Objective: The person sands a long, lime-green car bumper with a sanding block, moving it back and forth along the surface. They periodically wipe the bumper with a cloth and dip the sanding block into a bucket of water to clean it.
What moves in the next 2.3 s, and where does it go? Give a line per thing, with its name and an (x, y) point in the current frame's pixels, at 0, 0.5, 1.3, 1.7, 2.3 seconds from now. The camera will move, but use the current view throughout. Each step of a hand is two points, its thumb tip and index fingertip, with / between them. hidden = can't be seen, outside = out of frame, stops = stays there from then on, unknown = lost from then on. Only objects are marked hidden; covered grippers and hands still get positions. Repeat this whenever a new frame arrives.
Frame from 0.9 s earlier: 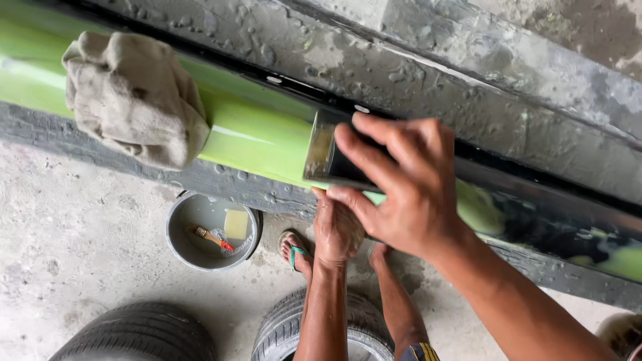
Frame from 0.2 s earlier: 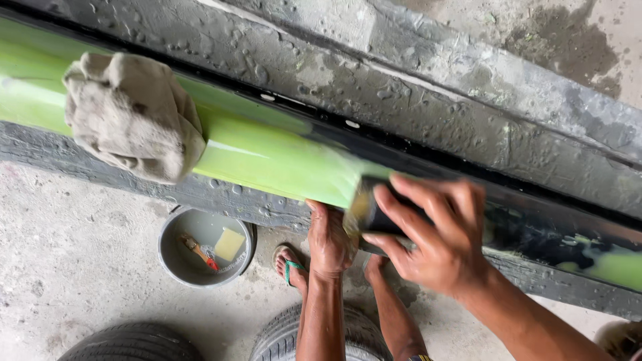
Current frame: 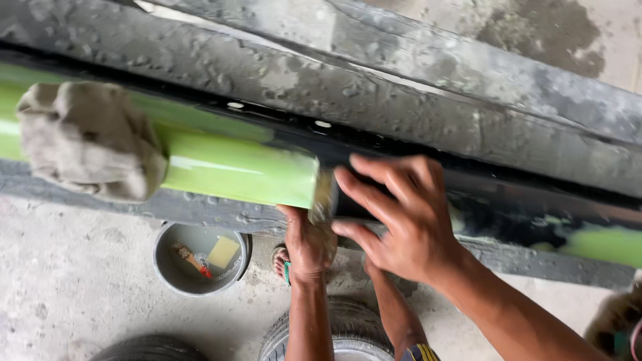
sanding block wrapped in dark sandpaper: (351, 199) (384, 220) (349, 125) (356, 149) (306, 141)
left hand: (282, 209)/(312, 173) (281, 209)/(311, 174) (283, 202)/(301, 173) (284, 208)/(292, 175) (290, 211)/(313, 215)
right hand: (335, 226)/(343, 182) (364, 249)/(373, 209) (360, 165)/(357, 115) (366, 176)/(351, 132) (320, 168)/(315, 136)

